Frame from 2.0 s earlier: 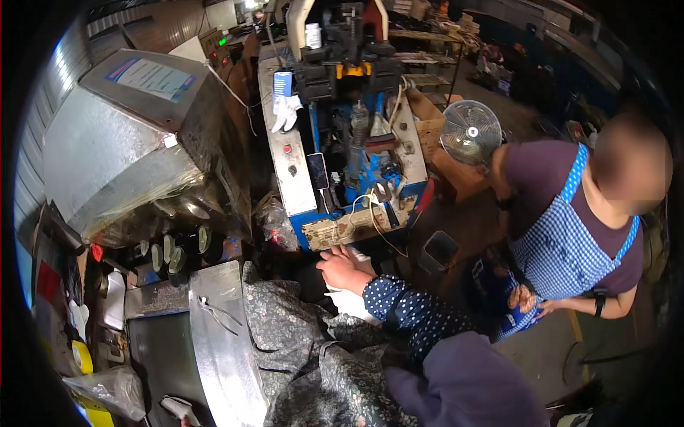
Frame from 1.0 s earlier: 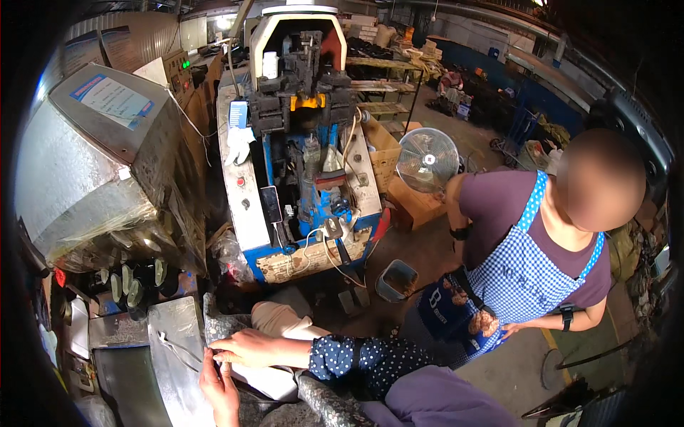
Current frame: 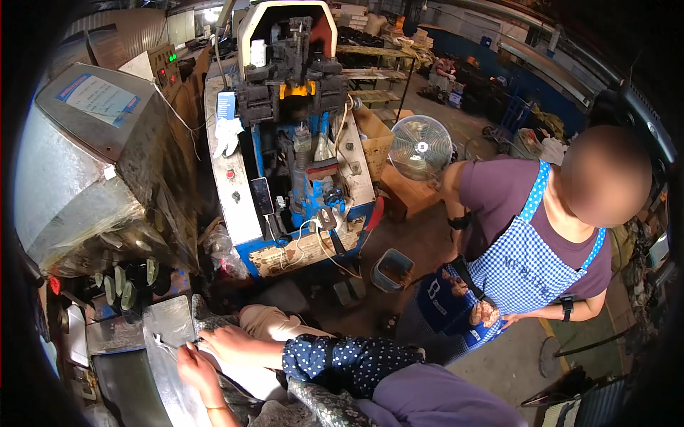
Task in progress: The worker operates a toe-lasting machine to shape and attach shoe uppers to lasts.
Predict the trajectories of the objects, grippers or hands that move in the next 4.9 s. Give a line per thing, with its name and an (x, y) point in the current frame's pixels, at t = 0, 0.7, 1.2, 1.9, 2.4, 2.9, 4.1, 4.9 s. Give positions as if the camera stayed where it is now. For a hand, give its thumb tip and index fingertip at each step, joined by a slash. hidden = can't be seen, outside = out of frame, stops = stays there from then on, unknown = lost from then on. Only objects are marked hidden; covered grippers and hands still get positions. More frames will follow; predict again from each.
black shoe on last with white insole: (246, 376) (226, 382) (236, 382) (237, 377) (215, 380) (225, 384) (304, 125) (294, 125)
left hand: (190, 344)/(191, 350) (197, 360)/(196, 365) (217, 371)/(201, 359) (198, 365)/(207, 350) (212, 365)/(204, 359) (207, 362)/(215, 375) (257, 387)/(255, 381) (251, 387)/(250, 381)
right hand: (204, 345)/(207, 338) (216, 360)/(206, 349) (246, 342)/(250, 361) (247, 358)/(246, 349) (225, 357)/(221, 346) (234, 368)/(236, 349) (313, 148)/(314, 123) (297, 154)/(297, 130)

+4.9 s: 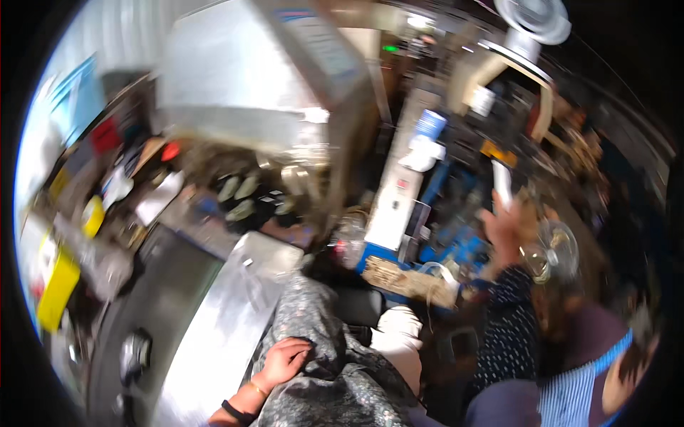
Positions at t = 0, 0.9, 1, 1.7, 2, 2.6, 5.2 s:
black shoe on last with white insole: (499, 190) (501, 209) stops
black shoe on last with white insole: (135, 355) hidden hidden hidden hidden hidden (266, 316)
left hand: (304, 355)/(307, 350) (333, 377)/(338, 367) (334, 374)/(339, 364) (338, 374)/(341, 363) (338, 373)/(341, 362) (336, 373)/(341, 361) (235, 333)/(266, 324)
right hand: (484, 213)/(495, 194) (377, 346)/(387, 327) (381, 343)/(391, 325) (379, 340)/(387, 324) (379, 341)/(386, 325) (378, 340)/(385, 325) (303, 299)/(310, 256)

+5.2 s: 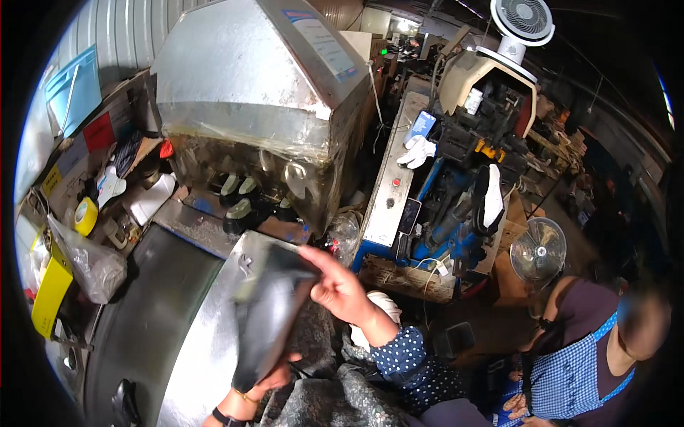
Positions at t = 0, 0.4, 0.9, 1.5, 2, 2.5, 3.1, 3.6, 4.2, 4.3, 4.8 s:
black shoe on last with white insole: (488, 199) (488, 199) (488, 199) (488, 199) (488, 199) (488, 199) (488, 199) (488, 199) (468, 200) (424, 231) (234, 289)
black shoe on last with white insole: (269, 315) (310, 344) (303, 339) (309, 331) (309, 340) (294, 343) (295, 339) (227, 323) (234, 334) stops
left hand: (237, 336)/(267, 324) (319, 317)/(309, 291) (303, 318)/(292, 287) (303, 309)/(299, 284) (309, 315)/(296, 297) (279, 317)/(274, 328) (293, 352)/(277, 345) (247, 380)/(225, 349) (321, 338)/(329, 331) (302, 307)/(319, 307) (202, 293)/(208, 285)
right hand: (311, 292)/(313, 249) (315, 304)/(312, 295) (296, 296)/(291, 288) (327, 327)/(327, 334) (314, 332)/(325, 335) (300, 339)/(313, 327) (308, 334)/(315, 324) (431, 238)/(431, 231) (458, 244)/(472, 213) (432, 281)/(441, 247) (359, 324)/(353, 301)

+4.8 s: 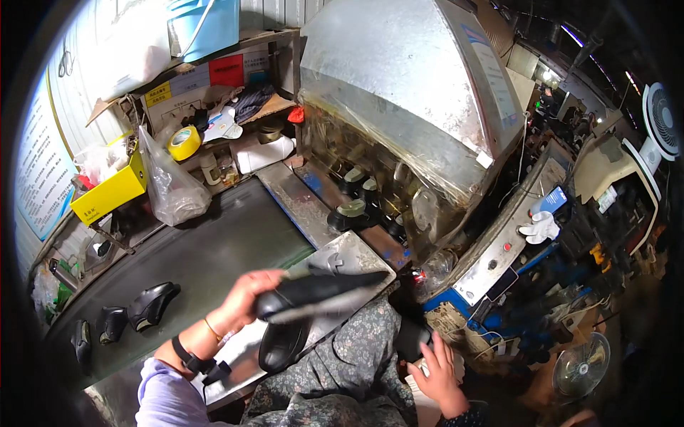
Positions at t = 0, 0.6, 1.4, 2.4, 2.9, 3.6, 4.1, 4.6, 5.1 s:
black shoe on last with white insole: (318, 295) (336, 187) (329, 194) stops
black shoe on last with white insole: (284, 342) (284, 342) (346, 331) (585, 304) (586, 286) (599, 278) (601, 288) stops
black shoe on last with white insole: (154, 304) (154, 304) (154, 304) (154, 304) (154, 304) (154, 304) (170, 292) (184, 282) (208, 296)
left hand: (281, 280)/(290, 273) (318, 202)/(314, 177) (339, 310)/(332, 286) (352, 374)/(355, 372) (356, 373)/(361, 370) (335, 322)/(339, 318) (373, 366)/(379, 361) (169, 283)/(164, 271) (224, 288)/(216, 261)
right hand: (409, 371)/(418, 350) (421, 393)/(425, 387) (371, 364)/(388, 330) (568, 311)/(585, 292) (566, 298)/(583, 282) (584, 284)/(592, 280) (448, 348)/(452, 340) (436, 370)/(436, 362) (416, 363)/(418, 356)

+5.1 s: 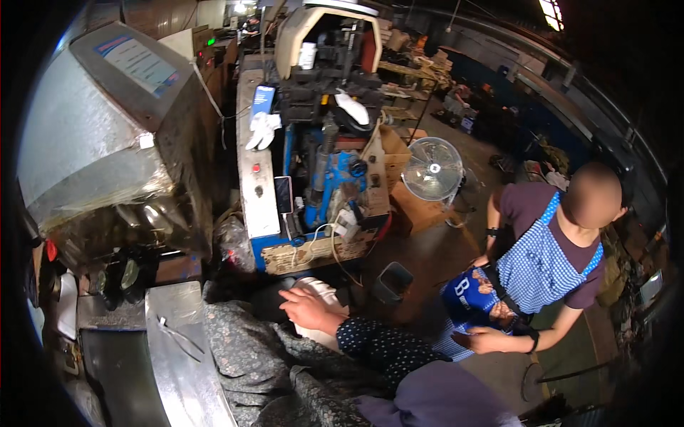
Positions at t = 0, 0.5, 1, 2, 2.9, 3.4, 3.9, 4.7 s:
black shoe on last with white insole: outside (159, 419) (171, 378) (272, 362) (261, 369) (254, 364) (251, 380) (233, 367)
left hand: outside/(136, 419) (176, 413)/(147, 401) (193, 404)/(154, 386) (240, 353)/(216, 331) (235, 358)/(202, 341) (224, 354)/(196, 336) (224, 362)/(212, 345) (222, 350)/(222, 361)
right hand: (289, 313)/(284, 308) (288, 310)/(284, 305) (206, 324)/(194, 294) (234, 341)/(228, 323) (219, 351)/(208, 343) (248, 356)/(240, 352) (245, 357)/(240, 362) (241, 355)/(245, 338)

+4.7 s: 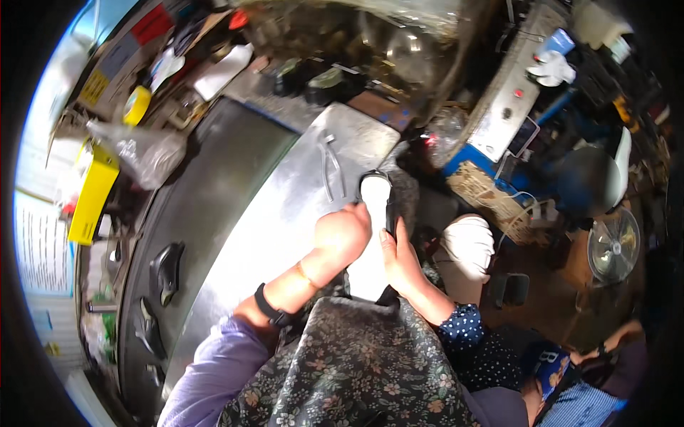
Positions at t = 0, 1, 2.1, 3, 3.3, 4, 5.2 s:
black shoe on last with white insole: (615, 171) (615, 171) (422, 199) (357, 89) stops
black shoe on last with white insole: (371, 239) (363, 226) (280, 212) (278, 199) (329, 190) (626, 151) (623, 132)
left hand: (367, 211)/(354, 218) (353, 238)/(352, 218) (391, 172)/(417, 168) (293, 222)/(265, 197) (333, 212)/(332, 190) (360, 259)/(364, 251) (360, 239)/(361, 244)
right hand: (381, 232)/(395, 218) (386, 228)/(388, 206) (433, 289)/(491, 213) (336, 163)/(342, 147) (357, 238)/(361, 196) (610, 177)/(624, 152) (600, 147)/(615, 130)

